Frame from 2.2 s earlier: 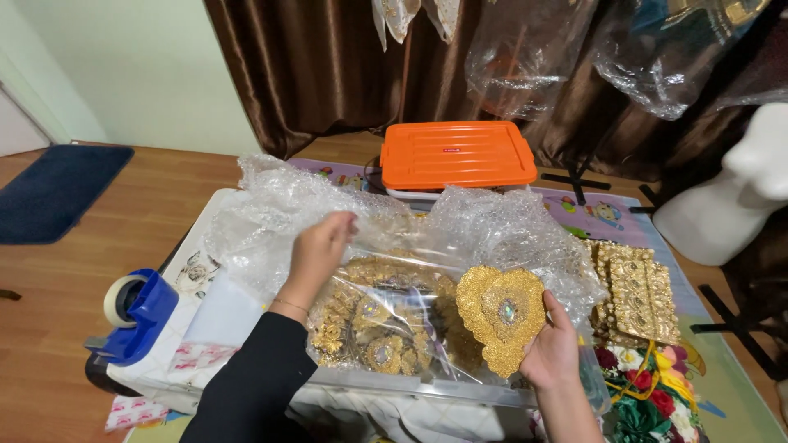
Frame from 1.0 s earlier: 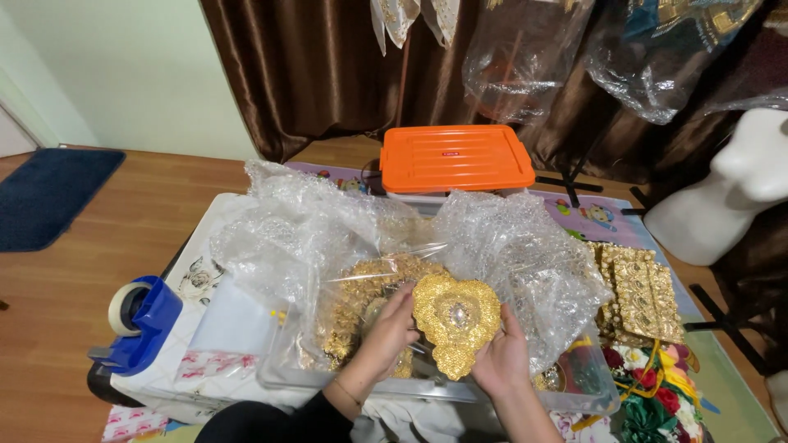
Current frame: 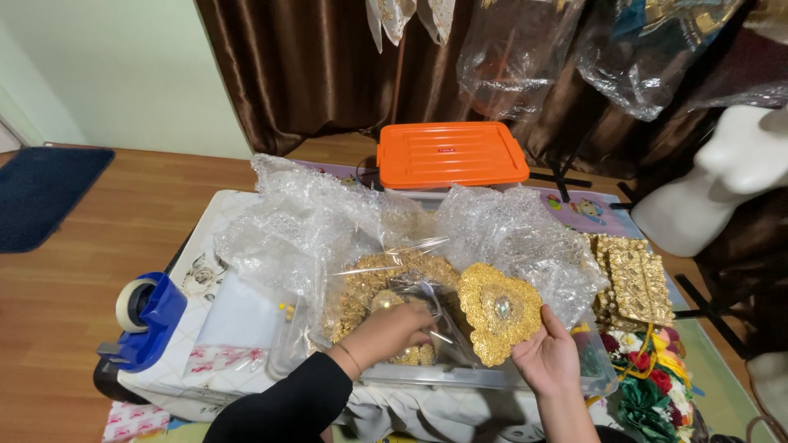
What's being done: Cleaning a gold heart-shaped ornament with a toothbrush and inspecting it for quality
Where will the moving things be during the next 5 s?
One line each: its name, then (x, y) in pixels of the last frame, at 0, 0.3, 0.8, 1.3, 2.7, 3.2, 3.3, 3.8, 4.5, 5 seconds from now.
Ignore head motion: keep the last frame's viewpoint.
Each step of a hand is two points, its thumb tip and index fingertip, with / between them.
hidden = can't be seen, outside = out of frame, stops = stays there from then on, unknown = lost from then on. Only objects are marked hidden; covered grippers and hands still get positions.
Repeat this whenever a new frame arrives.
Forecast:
large gold heart-shaped ornament: (499, 311) (490, 308) (494, 300) (505, 301) (520, 367) (523, 371) (528, 377) (520, 391) (476, 406) (488, 378)
clear plastic bag: (388, 283) (391, 282) (391, 278) (397, 279) (402, 290) (407, 297) (407, 297) (404, 295) (409, 298) (415, 297)
left hand: (430, 345)/(429, 337) (430, 317)/(426, 313) (443, 335)/(432, 317) (436, 325)/(436, 325) (426, 340)/(421, 355) (418, 345)/(447, 336) (427, 346)/(443, 343) (433, 335)/(439, 342) (413, 340)/(465, 317) (425, 353)/(476, 321)
right hand: (548, 307)/(527, 297) (538, 304)/(517, 292) (542, 295)/(520, 284) (552, 300)/(530, 286) (581, 353)/(551, 338) (584, 365)/(553, 350) (587, 371)/(552, 354) (581, 382)/(548, 365) (534, 393)/(502, 375) (544, 387)/(515, 364)

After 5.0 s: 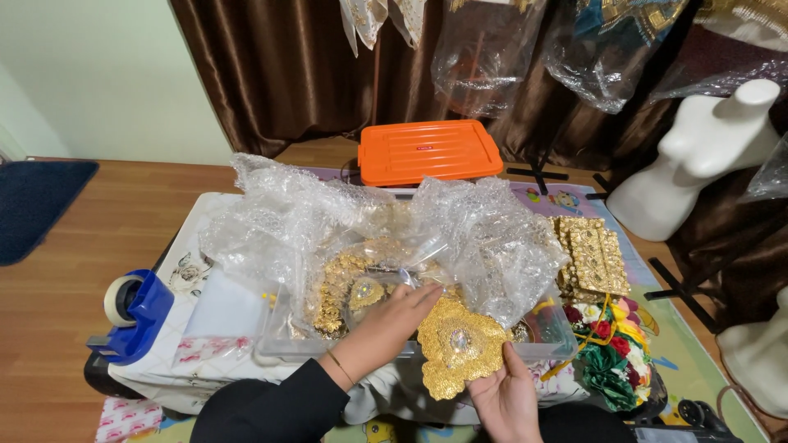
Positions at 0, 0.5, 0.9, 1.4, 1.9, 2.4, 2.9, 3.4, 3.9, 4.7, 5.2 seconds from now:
large gold heart-shaped ornament: (459, 343) (454, 336) (439, 324) (414, 307) (416, 287) (433, 284) (432, 258) (404, 252) (406, 266) (431, 266) (435, 244)
clear plastic bag: (388, 271) (389, 273) (394, 276) (395, 280) (399, 283) (410, 287) (428, 299) (431, 302) (440, 301) (438, 307) (443, 317)
left hand: (397, 319)/(442, 288) (408, 337)/(456, 306) (411, 349)/(463, 322) (410, 356)/(471, 332) (422, 365)/(492, 354) (418, 360)/(467, 336) (439, 396)/(502, 385) (459, 278)/(464, 253) (487, 301)/(485, 309) (350, 261)/(389, 260) (395, 295)/(468, 320)
right hand: (509, 347)/(483, 330) (492, 340)/(475, 330) (472, 332)/(457, 323) (457, 309)/(456, 308) (463, 282)/(444, 278) (478, 284)/(462, 288) (470, 257)/(450, 244) (461, 263)/(437, 252) (452, 284)/(444, 264) (471, 271)/(453, 261) (473, 253)/(463, 244)

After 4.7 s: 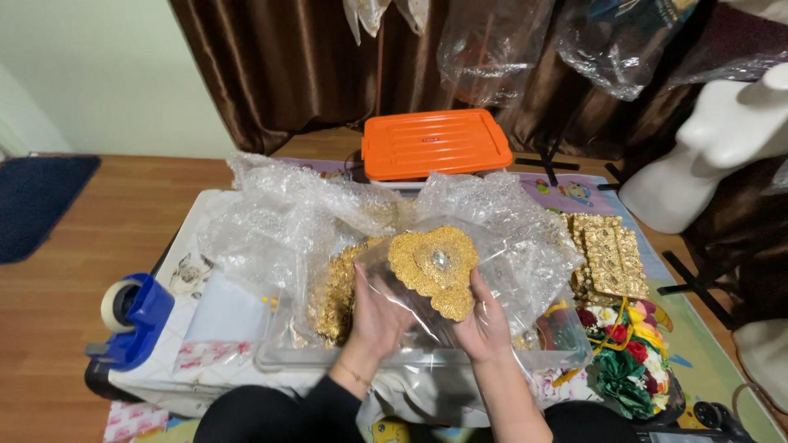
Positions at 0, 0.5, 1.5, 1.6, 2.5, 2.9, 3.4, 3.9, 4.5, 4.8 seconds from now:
large gold heart-shaped ornament: (437, 265) (441, 242) (391, 254) (386, 254) (381, 247) (362, 213) (380, 224) (399, 232) (466, 258) (477, 263)
clear plastic bag: (443, 308) (449, 319) (421, 319) (418, 323) (420, 323) (418, 302) (416, 298) (442, 305) (498, 342) (521, 352)
left hand: (351, 261)/(392, 258) (398, 297)/(476, 323) (387, 248)/(418, 238) (386, 246)/(417, 236) (368, 241)/(404, 227) (349, 207)/(386, 187) (361, 212)/(401, 195) (385, 218)/(428, 207) (451, 242)/(499, 238) (447, 240)/(492, 233)
right hand: (479, 270)/(459, 259) (482, 252)/(470, 243) (434, 268)/(435, 245) (434, 274)/(436, 251) (453, 331)/(438, 298) (504, 420)/(480, 391) (566, 280)/(518, 271) (518, 327)/(502, 284) (607, 339)/(559, 292) (625, 344)/(601, 303)

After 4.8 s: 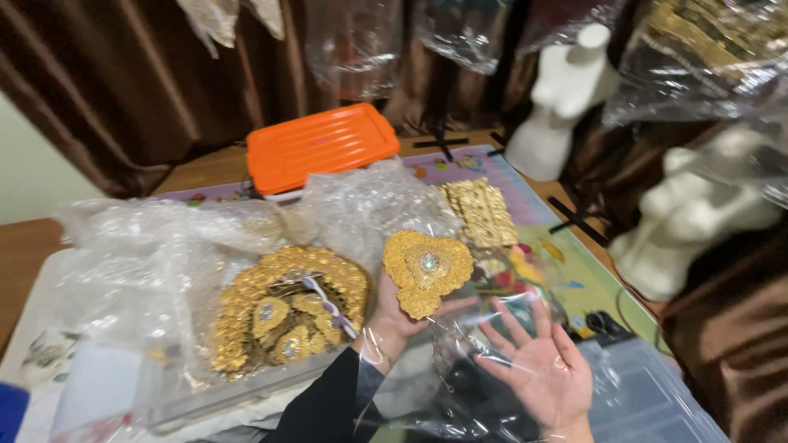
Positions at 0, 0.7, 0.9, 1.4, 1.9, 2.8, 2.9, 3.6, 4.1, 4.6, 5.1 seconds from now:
large gold heart-shaped ornament: (427, 268) (459, 289) (458, 297) (434, 322) (429, 317) (430, 296) (430, 296) (430, 296) hidden hidden hidden
clear plastic bag: (465, 347) (477, 346) (477, 351) (447, 363) (444, 358) (439, 345) (440, 342) (440, 342) hidden hidden hidden
purple and white toothbrush: (329, 305) (329, 305) (329, 305) (329, 305) (329, 305) (329, 305) (329, 305) (329, 305) (329, 305) (329, 305) (333, 283)
small gold heart-shaped ornament: (268, 315) (268, 315) (268, 315) (268, 315) (268, 315) (268, 315) (268, 315) (268, 315) (268, 315) (268, 315) (328, 306)
left hand: (394, 248)/(435, 238) (408, 255)/(450, 273) (421, 273)/(447, 282) (407, 322)/(411, 311) (398, 331)/(395, 304) (379, 344)/(382, 315) (385, 346)/(388, 314) (428, 356)/(437, 323) (355, 312)/(363, 286) (318, 317)/(331, 292) (330, 324)/(337, 296)
right hand: (555, 327)/(530, 291) (563, 358)/(542, 316) (550, 363)/(534, 324) (507, 372)/(499, 336) (495, 364)/(489, 331) (487, 376)/(509, 356) (489, 376)/(515, 353) (473, 345)/(481, 316) (418, 325)/(415, 298) (385, 322)/(390, 314) (385, 329)/(387, 312)

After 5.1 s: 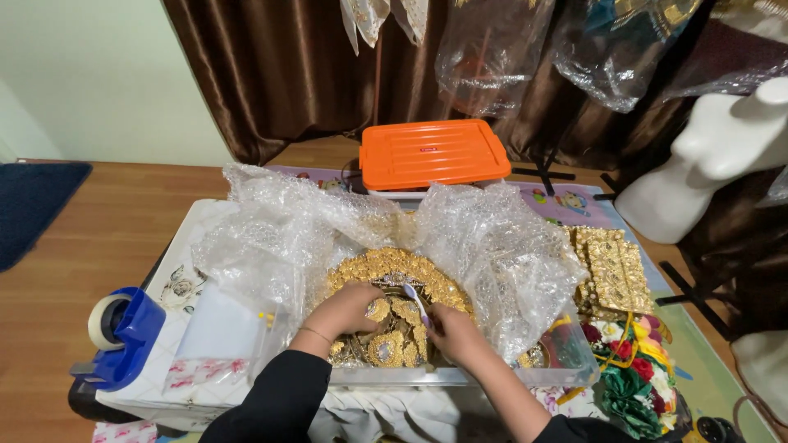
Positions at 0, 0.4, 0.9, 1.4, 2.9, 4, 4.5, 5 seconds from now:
purple and white toothbrush: (420, 308) (430, 290) (414, 271) (437, 274) (452, 279) hidden hidden (455, 270)
small gold heart-shaped ornament: (377, 310) (378, 299) (385, 290) (403, 261) (417, 272) (396, 267) (392, 285) (395, 278)
left hand: (373, 327)/(381, 297) (385, 311)/(377, 289) (395, 307)/(387, 283) (417, 283)/(400, 259) (401, 265)/(399, 276) (389, 258)/(380, 264) (384, 273)/(381, 288) (386, 267)/(386, 273)
right hand: (425, 337)/(428, 319) (441, 317)/(439, 306) (406, 300)/(409, 298) (418, 294)/(411, 289) (429, 281)/(434, 276) (427, 311)/(429, 303) (424, 316)/(431, 306) (431, 298)/(436, 294)

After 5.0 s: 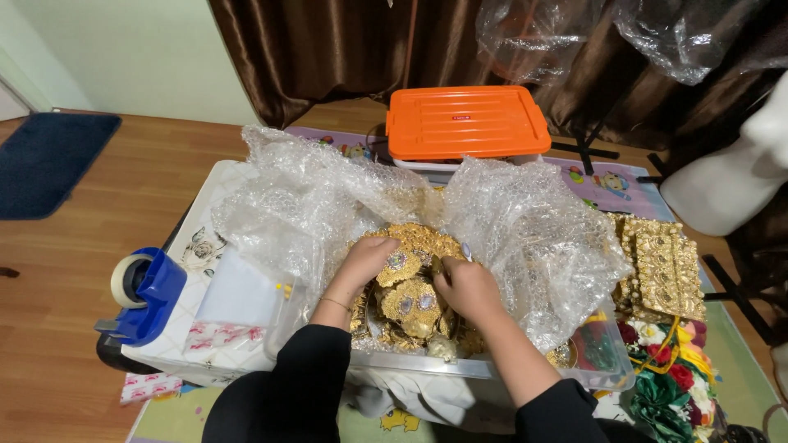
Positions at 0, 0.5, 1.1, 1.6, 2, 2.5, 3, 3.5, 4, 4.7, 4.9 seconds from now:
small gold heart-shaped ornament: (398, 263) (389, 251) (378, 239) (390, 208) (392, 202) (394, 208) (396, 220) (410, 229) (402, 238) (420, 233) (423, 235)
small gold heart-shaped ornament: (437, 266) (439, 255) (463, 238) (486, 228) (484, 227) (465, 233) (445, 244) hidden hidden hidden hidden
left hand: (394, 245)/(394, 250) (382, 230)/(388, 233) (370, 216)/(376, 220) (381, 182)/(386, 184) (369, 192)/(382, 207) (374, 198)/(382, 192) (379, 194)/(390, 191) (398, 208)/(408, 201) (392, 201)/(397, 187) (400, 209)/(399, 230) (414, 217)/(415, 234)
right hand: (440, 280)/(446, 274) (445, 265)/(446, 254) (476, 245)/(472, 233) (499, 235)/(497, 222) (494, 232)/(493, 220) (471, 237)/(471, 226) (453, 244)/(453, 231) (453, 240)/(450, 230) (413, 252)/(423, 251) (427, 246)/(434, 247) (426, 246)/(433, 248)

